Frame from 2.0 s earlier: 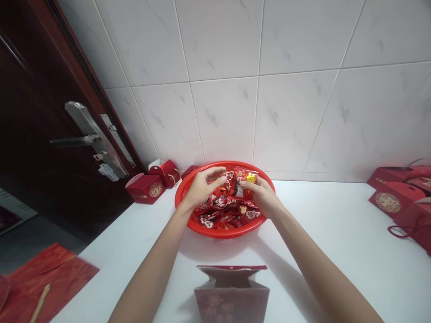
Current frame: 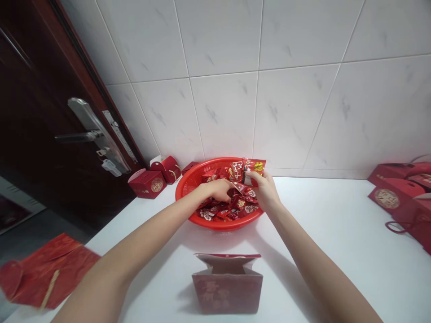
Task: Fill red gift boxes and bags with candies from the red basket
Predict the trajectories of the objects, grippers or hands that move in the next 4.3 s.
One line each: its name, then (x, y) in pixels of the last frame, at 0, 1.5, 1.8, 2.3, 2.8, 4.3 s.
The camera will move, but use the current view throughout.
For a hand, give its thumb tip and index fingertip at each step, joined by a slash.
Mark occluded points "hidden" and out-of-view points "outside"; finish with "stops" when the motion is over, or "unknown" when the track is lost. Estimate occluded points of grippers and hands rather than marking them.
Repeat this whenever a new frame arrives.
red and white wrapped candies: hidden hidden hidden hidden (223, 180) (234, 169)
left hand: (228, 200)/(234, 193) (228, 198)/(234, 194) (231, 196)/(235, 195) (222, 193)/(214, 194) (225, 187)/(218, 194) (241, 171)/(240, 169)

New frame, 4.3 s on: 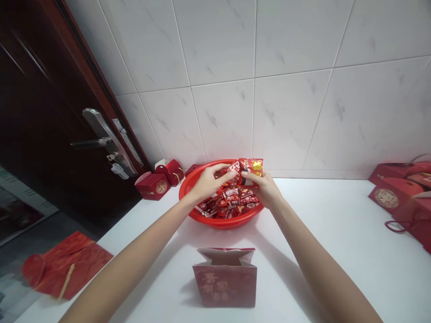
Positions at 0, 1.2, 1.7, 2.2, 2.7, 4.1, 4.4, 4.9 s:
dark red paper gift bag: (226, 278) (226, 278) (226, 278) (226, 278) (223, 287) (223, 289) (224, 291) outside
bunch of red and yellow candy packets: (251, 170) (240, 178) (232, 231) (214, 247) (217, 267) hidden hidden hidden
red and white wrapped candies: (232, 170) (220, 176) (172, 310) outside outside (205, 289) (207, 300) hidden
left hand: (239, 172)/(238, 171) (229, 178)/(228, 176) (177, 286)/(190, 288) outside outside (208, 286)/(215, 275) (213, 302)/(233, 295) outside
right hand: (240, 172)/(241, 168) (230, 179)/(228, 178) (221, 236)/(225, 236) (210, 265)/(197, 249) (220, 268)/(216, 273) (233, 289)/(220, 281) (232, 294)/(231, 297) outside

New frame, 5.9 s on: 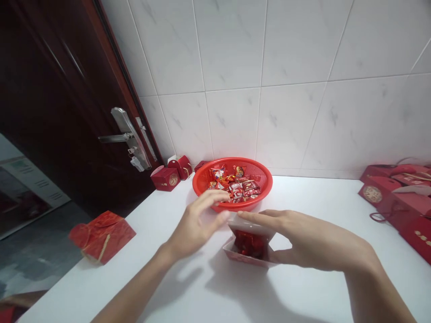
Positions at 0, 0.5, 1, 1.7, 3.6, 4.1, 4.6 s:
dark red paper gift bag: (250, 244) hidden hidden (250, 241) (249, 250) (280, 241) (355, 226)
red patterned gift box with flower emblem: (103, 237) (103, 237) (103, 237) (103, 237) (111, 238) (144, 232) (191, 222)
left hand: (229, 211)/(232, 199) (228, 196)/(231, 197) (235, 182)/(237, 177) (236, 232)/(246, 228) (127, 214)/(101, 212) unknown

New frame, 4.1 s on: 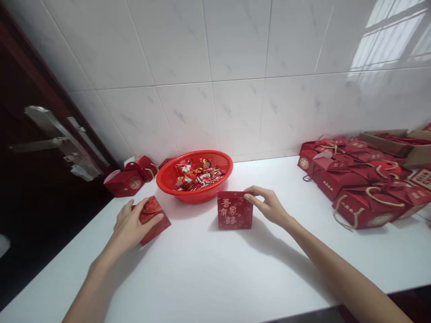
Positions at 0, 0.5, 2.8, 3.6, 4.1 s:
dark red paper gift bag: (235, 210) (286, 187) hidden hidden hidden
red patterned gift box with flower emblem: (101, 237) (151, 212) (166, 224) (192, 228) (192, 232)
right hand: (245, 194)/(244, 199) (299, 176)/(298, 176) (194, 195)/(192, 187) (207, 234)/(191, 194) (204, 237)/(193, 210)

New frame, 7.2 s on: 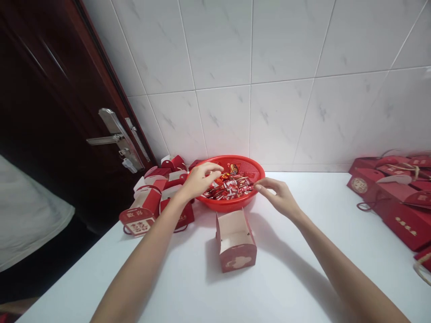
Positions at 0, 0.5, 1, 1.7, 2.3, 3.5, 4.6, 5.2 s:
right hand: (254, 185)/(254, 189) (245, 195)/(243, 198) (241, 167)/(240, 170) (244, 154)/(244, 154) (253, 152)/(252, 155) (249, 153)/(250, 155) stops

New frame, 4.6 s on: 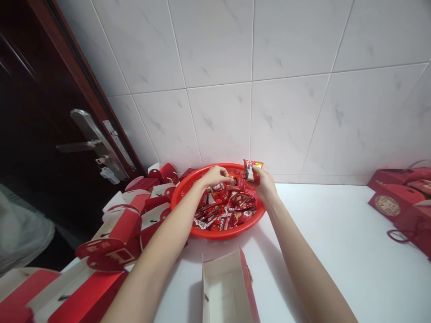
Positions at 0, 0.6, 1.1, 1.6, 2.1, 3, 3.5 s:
left hand: (235, 181)/(226, 180) (231, 189)/(233, 188) (228, 210)/(230, 206) (224, 202)/(230, 202) (229, 217)/(230, 210) (240, 198)/(232, 199) (245, 215)/(246, 206)

